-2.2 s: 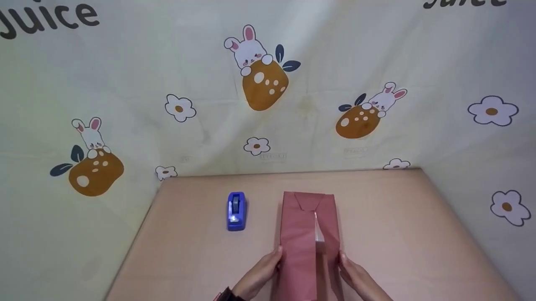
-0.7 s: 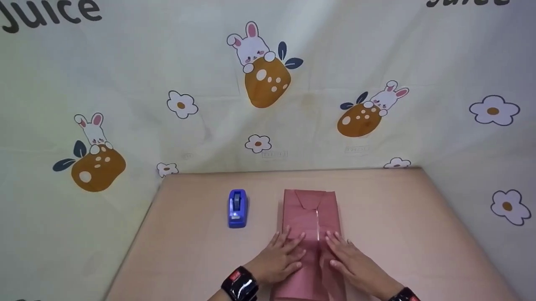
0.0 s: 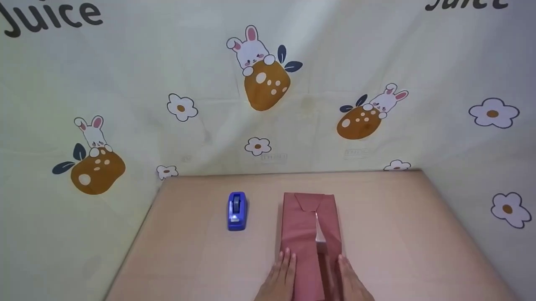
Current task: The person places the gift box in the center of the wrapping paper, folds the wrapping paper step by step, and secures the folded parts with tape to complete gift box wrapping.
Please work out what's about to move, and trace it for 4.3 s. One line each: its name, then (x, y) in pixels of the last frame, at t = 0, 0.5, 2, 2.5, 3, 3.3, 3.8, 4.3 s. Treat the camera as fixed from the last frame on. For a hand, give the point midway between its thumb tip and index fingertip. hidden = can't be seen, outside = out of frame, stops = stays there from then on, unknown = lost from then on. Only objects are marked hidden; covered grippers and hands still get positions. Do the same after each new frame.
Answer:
right hand: (325, 277) (338, 274) unknown

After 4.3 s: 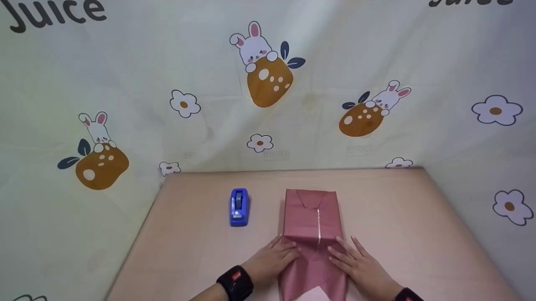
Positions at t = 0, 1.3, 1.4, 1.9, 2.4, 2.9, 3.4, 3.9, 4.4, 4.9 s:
left hand: (287, 263) (284, 251) (284, 254) (284, 258) (283, 258) (293, 255) (301, 271) (305, 265) (275, 249) (285, 252)
right hand: (331, 272) (335, 257) (334, 259) (335, 261) (335, 262) (333, 260) (334, 261) (327, 259) (330, 261) (321, 262)

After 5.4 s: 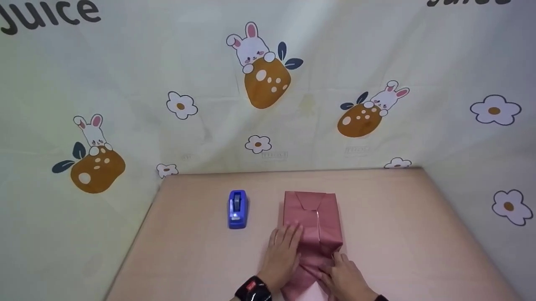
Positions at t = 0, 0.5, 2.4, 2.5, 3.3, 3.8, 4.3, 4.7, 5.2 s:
pink wrapping paper around gift box: (312, 237) (313, 238) (312, 238) (311, 238) (312, 234) (312, 233) (312, 230) (312, 226) (312, 225)
left hand: (296, 244) (310, 232) unknown
right hand: (319, 274) (320, 258) (314, 268) (314, 268) (314, 264) (320, 260) (320, 271) (318, 267) (313, 266)

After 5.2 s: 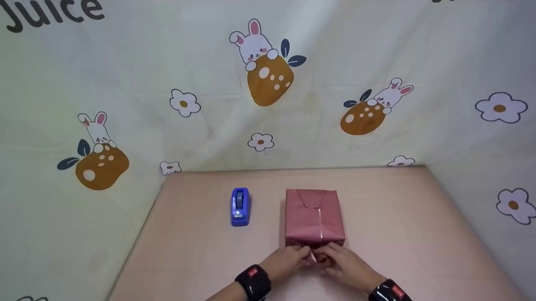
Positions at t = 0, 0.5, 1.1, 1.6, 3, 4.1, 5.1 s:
left hand: (306, 263) (308, 265) (309, 266) (310, 264) (301, 249) (303, 235) (306, 226)
right hand: (315, 263) (313, 267) (315, 264) (315, 262) (324, 253) (321, 233) (320, 224)

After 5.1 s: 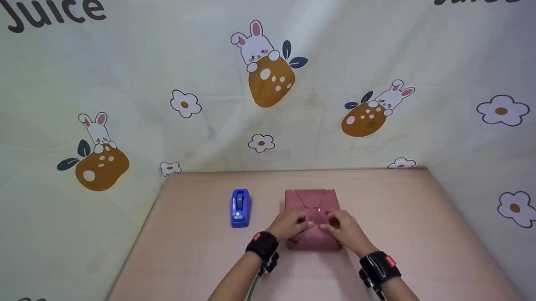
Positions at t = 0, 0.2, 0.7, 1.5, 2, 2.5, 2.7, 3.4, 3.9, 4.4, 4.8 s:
left hand: (306, 228) (307, 231) (296, 237) (299, 236) (307, 236) (307, 229) (307, 227) (322, 234) (317, 226) (315, 224) (265, 210)
right hand: (321, 226) (321, 230) (325, 258) (326, 231) (327, 226) (323, 219) (321, 223) (321, 218) (320, 223) stops

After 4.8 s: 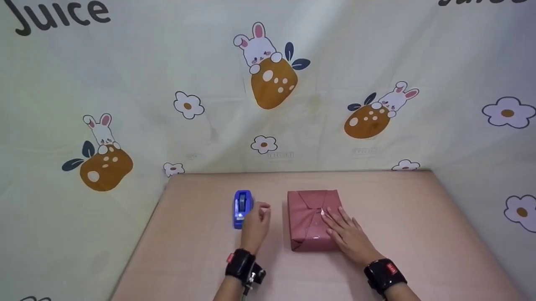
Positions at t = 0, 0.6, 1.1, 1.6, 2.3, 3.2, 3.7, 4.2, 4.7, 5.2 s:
strip of clear tape: hidden (241, 216) (240, 216) (240, 219) (241, 224) (243, 230) (279, 225) (315, 219) (319, 216) (322, 214)
left hand: (267, 212) (233, 218) (236, 218) (237, 224) (237, 232) (239, 235) (277, 228) (314, 224) stops

